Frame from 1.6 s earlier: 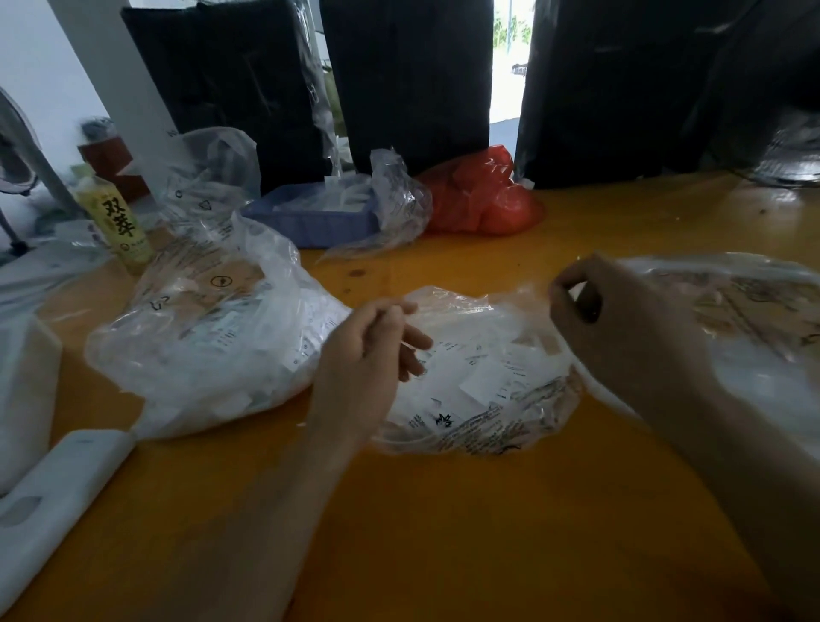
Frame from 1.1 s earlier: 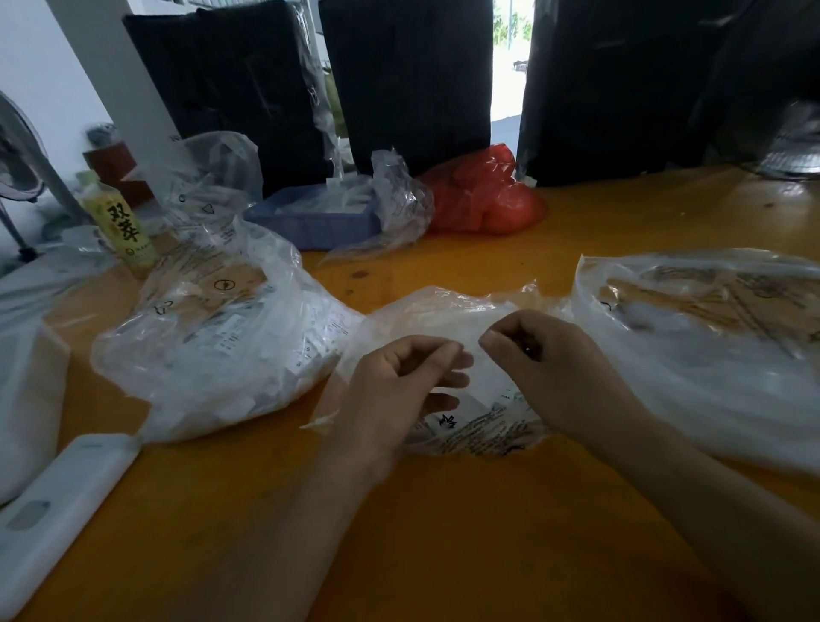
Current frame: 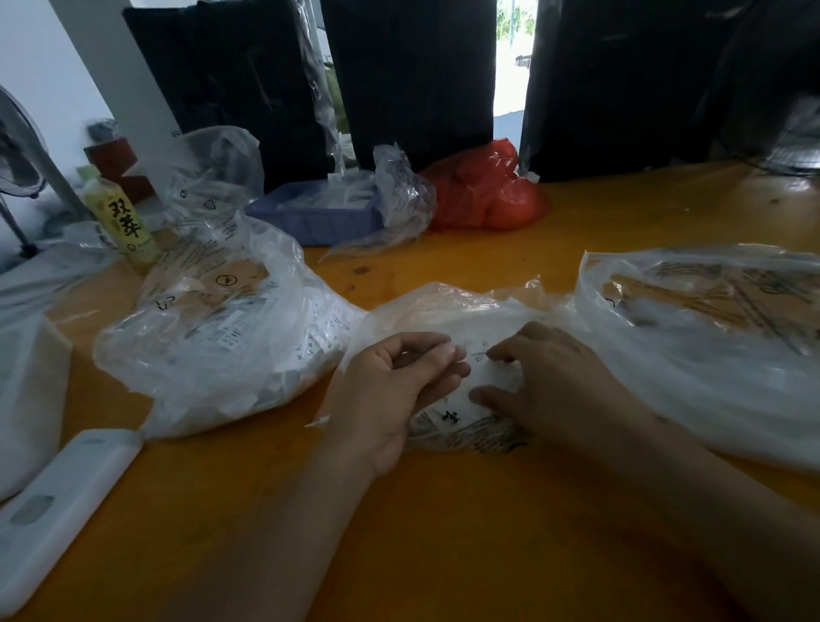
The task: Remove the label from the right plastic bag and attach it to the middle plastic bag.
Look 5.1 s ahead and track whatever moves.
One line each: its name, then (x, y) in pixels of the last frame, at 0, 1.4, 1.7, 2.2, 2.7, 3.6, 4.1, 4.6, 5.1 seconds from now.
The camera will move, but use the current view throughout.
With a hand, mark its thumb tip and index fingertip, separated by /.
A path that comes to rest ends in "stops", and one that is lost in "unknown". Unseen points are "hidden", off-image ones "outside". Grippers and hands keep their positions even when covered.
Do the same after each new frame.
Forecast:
small clear plastic sleeve: (438, 353) (453, 352) (465, 360) (450, 363) (256, 259) hidden hidden hidden hidden
white printed label: hidden (503, 339) (491, 346) (453, 364) (256, 259) hidden hidden hidden hidden
small clear plastic sleeve: hidden hidden hidden hidden hidden (491, 300) (463, 346) (460, 343) (468, 343)
left hand: (451, 352)/(449, 342) (458, 342)/(465, 335) (467, 345)/(473, 339) (457, 336)/(467, 332) (247, 261)/(226, 226) (439, 305)/(441, 305) (441, 343)/(458, 342) (432, 313)/(463, 339) (447, 333)/(448, 331)
right hand: (470, 385)/(483, 348) (499, 338)/(483, 316) (484, 351)/(482, 295) (469, 352)/(462, 344) (630, 278)/(636, 304) (508, 308)/(501, 315) (496, 322)/(473, 338) (486, 337)/(482, 324) (481, 336)/(481, 342)

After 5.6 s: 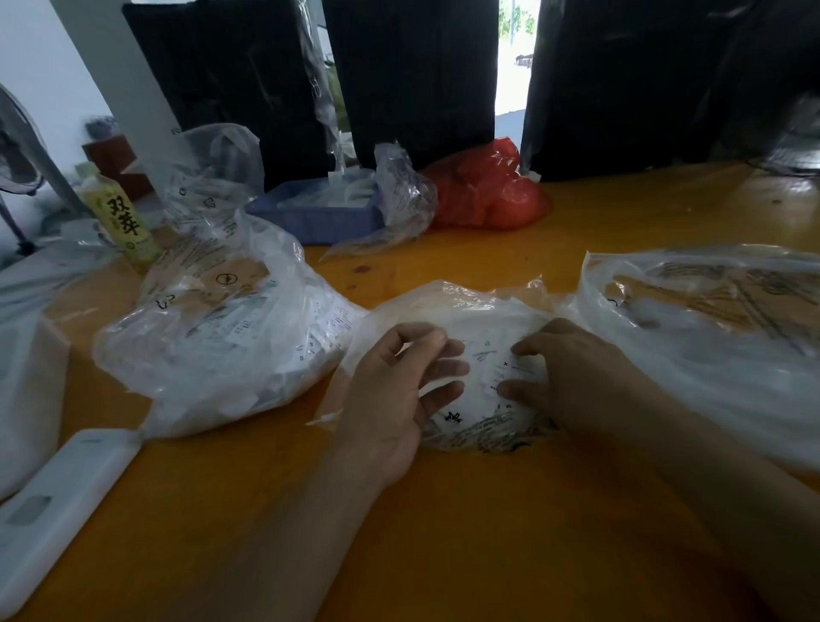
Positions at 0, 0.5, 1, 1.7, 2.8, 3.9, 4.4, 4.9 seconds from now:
small clear plastic sleeve: (438, 350) (451, 355) (450, 341) (459, 355) (469, 366) hidden hidden hidden
white printed label: hidden hidden (494, 316) (511, 314) (474, 362) hidden hidden hidden
small clear plastic sleeve: hidden hidden hidden hidden hidden hidden (493, 339) (447, 358)
left hand: (443, 334)/(447, 333) (455, 345)/(450, 338) (443, 336)/(451, 329) (462, 354)/(464, 343) (466, 347)/(464, 336) (226, 284)/(226, 280) (494, 343)/(483, 331) (449, 338)/(453, 339)
right hand: (495, 382)/(507, 343) (491, 381)/(496, 356) (518, 316)/(509, 309) (522, 308)/(516, 296) (488, 343)/(483, 340) (670, 272)/(684, 311) (512, 318)/(507, 333) (622, 260)/(638, 281)

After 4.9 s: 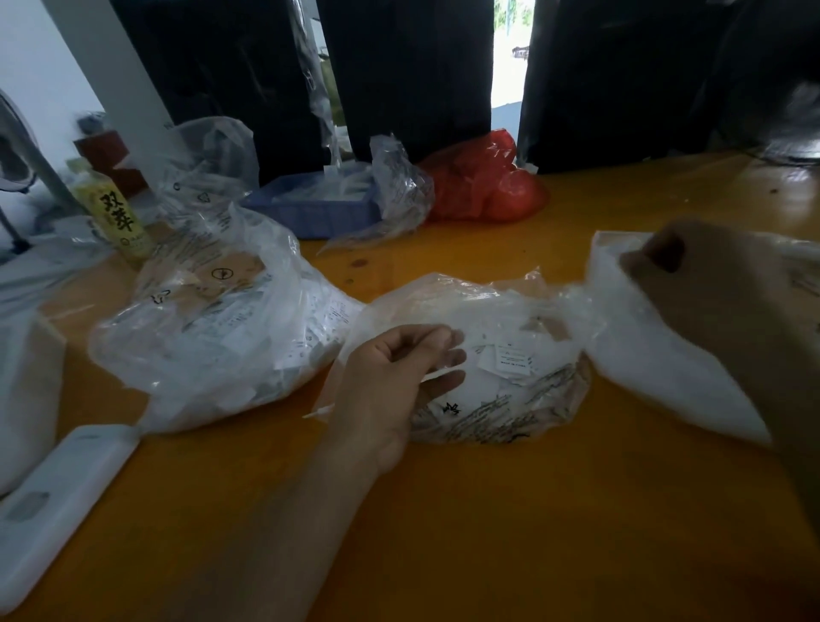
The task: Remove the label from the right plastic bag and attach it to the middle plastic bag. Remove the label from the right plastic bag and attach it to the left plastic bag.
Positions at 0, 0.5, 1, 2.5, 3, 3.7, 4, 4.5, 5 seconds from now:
small clear plastic sleeve: (445, 350) (441, 345) (444, 345) (457, 351) (457, 361) (304, 241) (230, 309) hidden hidden
white printed label: (512, 360) (512, 360) hidden (486, 336) (459, 360) (305, 241) (231, 309) hidden hidden
small clear plastic sleeve: hidden hidden hidden hidden hidden hidden hidden (561, 240) (471, 330)
left hand: (446, 329)/(450, 331) (440, 339)/(441, 330) (439, 339)/(447, 332) (460, 340)/(460, 329) (461, 334)/(460, 326) (286, 257)/(273, 222) (212, 317)/(219, 294) (273, 250)/(285, 243) (462, 314)/(447, 300)
right hand: (619, 249)/(635, 271) (644, 261)/(657, 283) (496, 357)/(494, 348) (503, 324)/(492, 314) (480, 339)/(473, 328) (652, 261)/(663, 283) (674, 322)/(683, 336) (574, 256)/(579, 255) (493, 317)/(483, 330)

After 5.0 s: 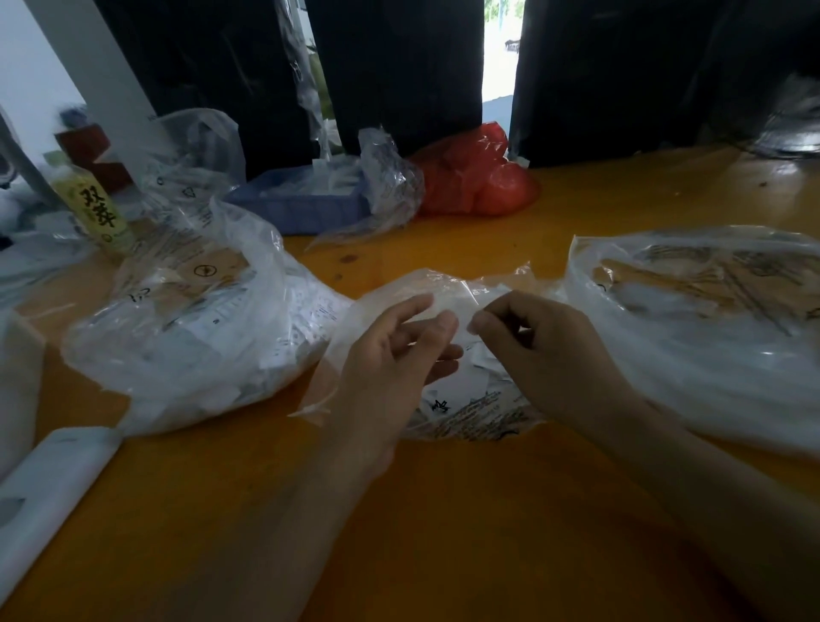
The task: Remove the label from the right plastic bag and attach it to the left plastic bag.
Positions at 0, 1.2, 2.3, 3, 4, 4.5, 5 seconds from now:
small clear plastic sleeve: (459, 327) (426, 338) (433, 335) (438, 333) (440, 346) (444, 344) (342, 262)
white printed label: hidden hidden (477, 318) (502, 300) (462, 335) (445, 344) (339, 264)
left hand: (450, 310)/(435, 296) (429, 330)/(424, 321) (427, 328)/(435, 317) (431, 329)/(437, 321) (442, 331)/(444, 322) (439, 327)/(443, 319) (327, 276)/(319, 232)
right hand: (481, 313)/(472, 326) (455, 396)/(448, 354) (492, 306)/(485, 317) (503, 300)/(505, 297) (476, 325)/(471, 322) (465, 336)/(453, 317) (547, 251)/(534, 247)

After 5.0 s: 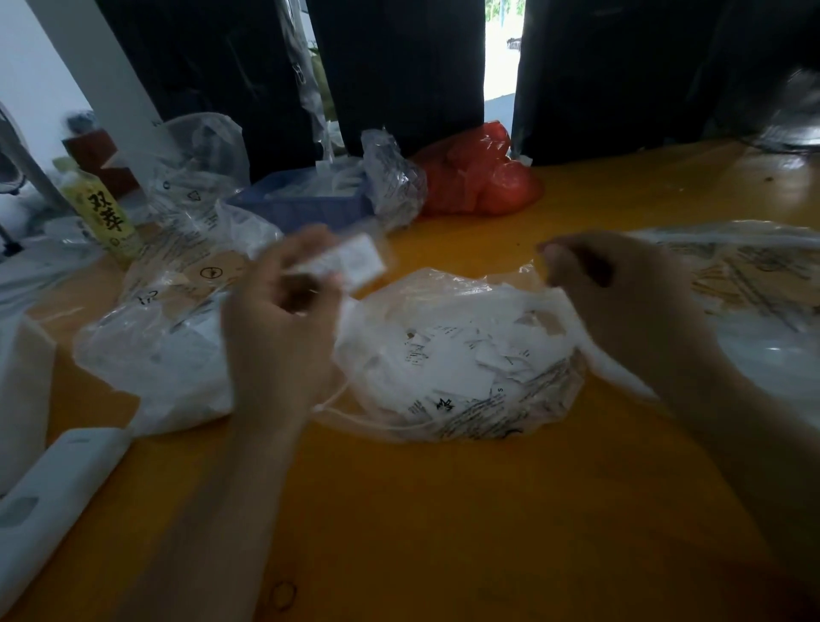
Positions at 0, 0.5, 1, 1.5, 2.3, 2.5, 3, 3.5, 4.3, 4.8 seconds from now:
small clear plastic sleeve: (346, 262) (277, 297) (211, 331) stops
white printed label: (343, 264) (276, 298) (211, 331) stops
small clear plastic sleeve: hidden hidden (639, 231) (482, 314) (412, 330) (416, 330) (429, 328) (448, 327) (455, 344) (444, 334)
white printed label: hidden hidden hidden hidden hidden hidden (498, 289) (503, 289) (473, 318) (492, 295)
left hand: (332, 276)/(323, 233) (226, 305)/(237, 290) (337, 269)/(342, 259) (464, 322)/(476, 326) (411, 307)/(407, 306) (417, 307)/(417, 306) (421, 314)/(432, 315) (453, 331)/(450, 328) (471, 346)/(461, 344) (451, 334)/(450, 328)
right hand: (550, 249)/(536, 244) (682, 312)/(685, 332) (660, 208)/(659, 210) (508, 291)/(503, 286) (452, 397)/(447, 357) (470, 353)/(469, 354) (506, 302)/(506, 301) (520, 278)/(514, 278) (493, 310)/(483, 300) (509, 288)/(501, 278)

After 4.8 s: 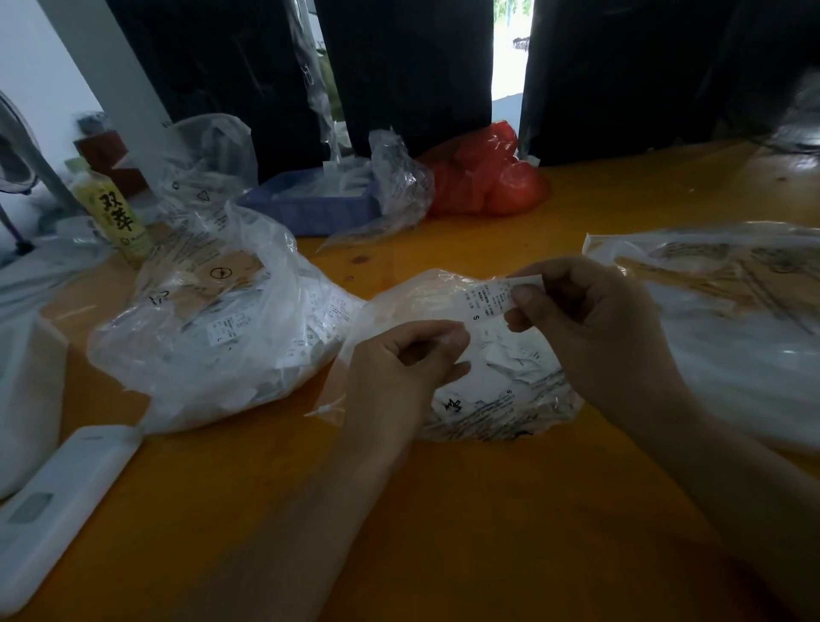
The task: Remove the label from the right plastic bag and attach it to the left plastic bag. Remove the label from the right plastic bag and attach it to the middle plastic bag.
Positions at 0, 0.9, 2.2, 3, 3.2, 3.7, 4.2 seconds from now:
small clear plastic sleeve: (454, 335) (465, 332) (471, 330) hidden hidden hidden hidden
white printed label: (502, 296) (498, 304) (476, 327) hidden hidden hidden hidden
small clear plastic sleeve: hidden hidden hidden hidden hidden (500, 299) (479, 331)
left hand: (460, 335)/(459, 329) (467, 333)/(467, 324) (457, 328)/(449, 307) (235, 282)/(245, 278) (206, 263)/(215, 257) (462, 307)/(470, 317) (460, 334)/(462, 343)
right hand: (519, 289)/(512, 279) (518, 291)/(514, 279) (501, 310)/(501, 299) (664, 310)/(675, 328) (676, 278)/(691, 309) (514, 287)/(483, 291) (501, 301)/(495, 333)

